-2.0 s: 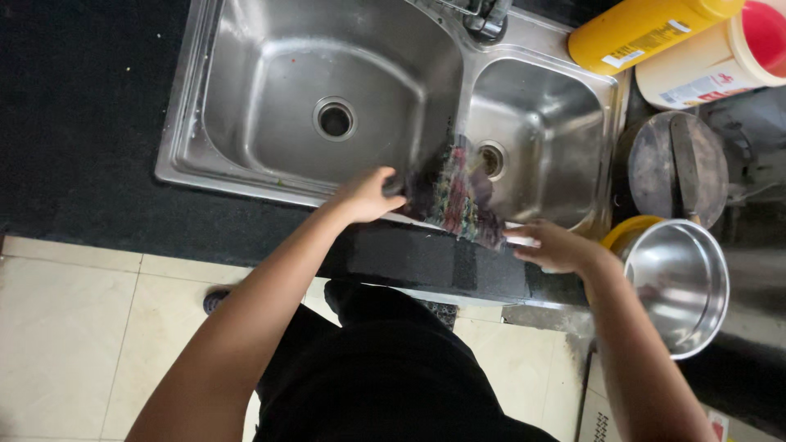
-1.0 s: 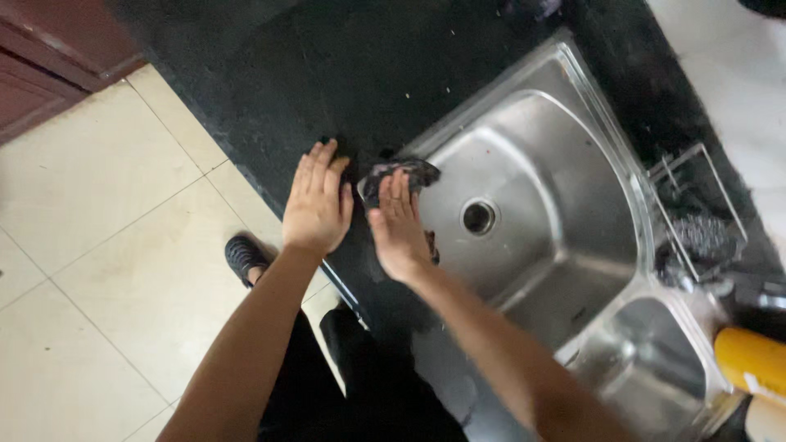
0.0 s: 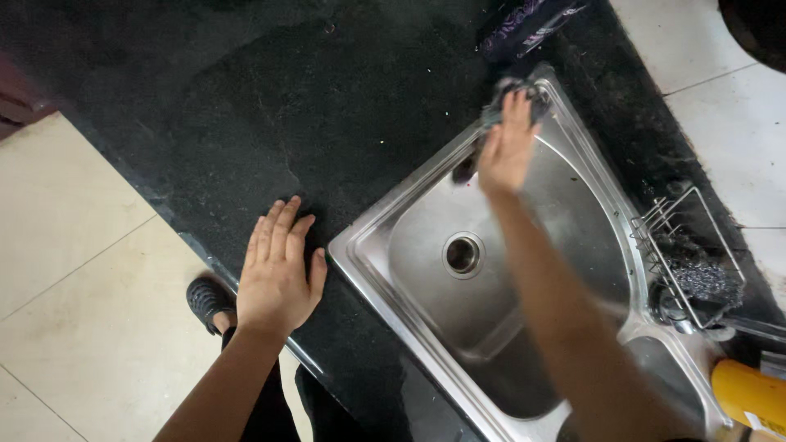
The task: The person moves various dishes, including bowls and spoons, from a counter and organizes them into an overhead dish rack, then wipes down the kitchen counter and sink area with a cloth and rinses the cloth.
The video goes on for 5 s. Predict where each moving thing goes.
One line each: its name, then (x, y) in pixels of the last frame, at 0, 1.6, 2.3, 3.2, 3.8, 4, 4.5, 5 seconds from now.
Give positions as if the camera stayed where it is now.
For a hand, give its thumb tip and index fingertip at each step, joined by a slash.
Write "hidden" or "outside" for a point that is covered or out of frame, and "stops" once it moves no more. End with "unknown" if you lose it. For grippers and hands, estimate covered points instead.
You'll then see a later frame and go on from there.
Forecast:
dark multicolored cloth: (513, 108) (519, 375) (439, 189) (468, 163) (427, 328) (504, 333) (542, 296) (454, 323)
left hand: (319, 246)/(306, 212) (329, 260)/(325, 231) (371, 259)/(361, 223) (365, 260)/(360, 219) (352, 266)/(343, 220) (353, 270)/(347, 222) (359, 273)/(357, 228) (370, 265)/(364, 219)
right hand: (497, 123)/(512, 89) (519, 393)/(525, 386) (428, 167)/(424, 169) (474, 153)/(462, 148) (451, 347)/(438, 331) (541, 343)/(527, 333) (542, 333)/(548, 327) (447, 324)/(439, 320)

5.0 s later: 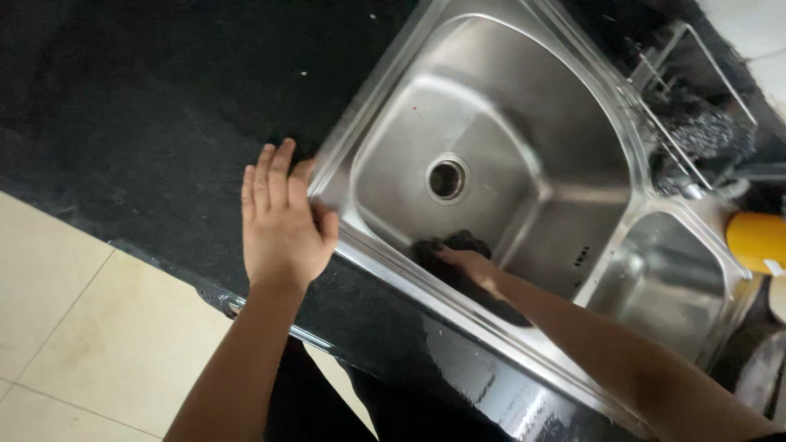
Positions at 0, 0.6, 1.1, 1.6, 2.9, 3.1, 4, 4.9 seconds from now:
dark multicolored cloth: (452, 254) (394, 206) (503, 135) (449, 216) (559, 222) (555, 237) (567, 203) (527, 174)
left hand: (324, 209)/(303, 159) (316, 194)/(297, 147) (317, 190)/(298, 144) (323, 204)/(305, 160) (618, 218)/(619, 213) (586, 209)/(582, 209) (585, 172)/(614, 188) (576, 164)/(597, 173)
right hand: (444, 256)/(437, 254) (379, 213)/(380, 190) (507, 146)/(511, 133) (484, 218)/(477, 215) (600, 228)/(635, 187) (575, 215)/(575, 189) (599, 195)/(606, 184) (607, 160)/(595, 162)

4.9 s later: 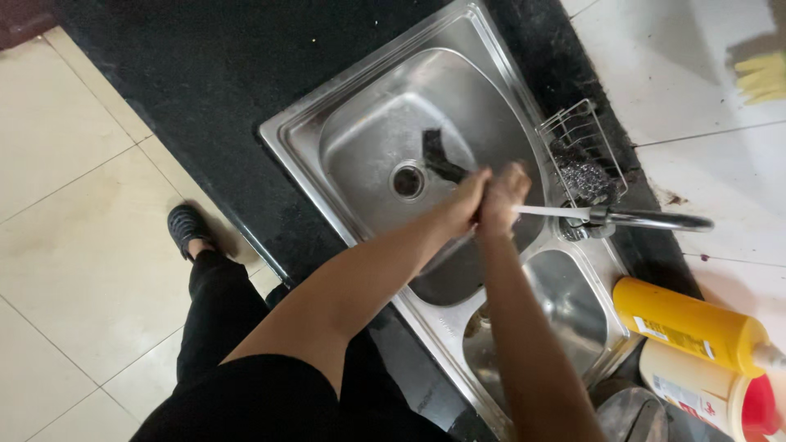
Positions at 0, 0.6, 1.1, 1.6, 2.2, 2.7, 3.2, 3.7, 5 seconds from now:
dark multicolored cloth: (452, 167) (492, 174) (440, 192) (436, 199) (466, 189) (469, 213) (471, 227) (479, 210) (481, 240)
left hand: (490, 168)/(505, 182) (488, 180)/(497, 184) (466, 179)/(470, 183) (444, 172)/(453, 184) (443, 176)/(436, 200) (445, 177)/(461, 205) (490, 246)/(486, 252) (474, 222)/(467, 226) (492, 222)/(509, 206)
right hand: (513, 170)/(507, 173) (483, 164)/(479, 174) (444, 211)/(467, 174) (422, 207)/(438, 195) (465, 207)/(468, 186) (480, 207)/(486, 207) (468, 187)/(450, 178) (501, 186)/(488, 187) (510, 214)/(482, 220)

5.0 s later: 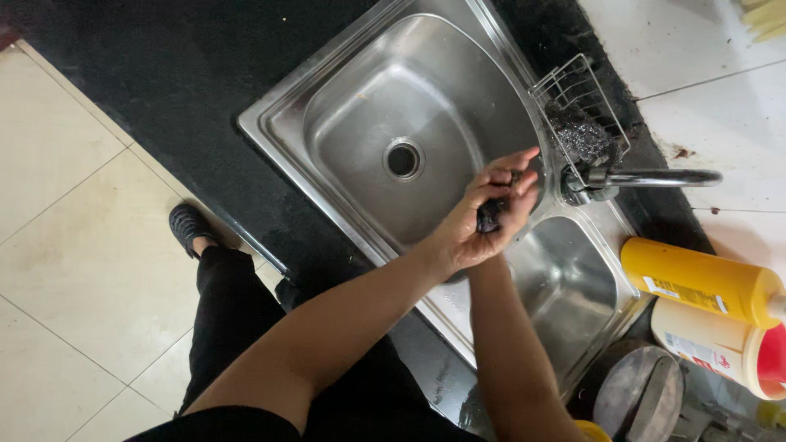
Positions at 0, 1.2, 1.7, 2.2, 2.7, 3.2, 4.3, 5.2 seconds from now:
dark multicolored cloth: (494, 209) (456, 204) (385, 147) outside outside outside outside outside
left hand: (505, 189)/(522, 171) (446, 198)/(443, 196) (363, 168)/(354, 137) outside outside outside outside outside
right hand: (521, 180)/(493, 188) (477, 196)/(470, 183) (418, 136)/(408, 133) outside outside outside outside outside

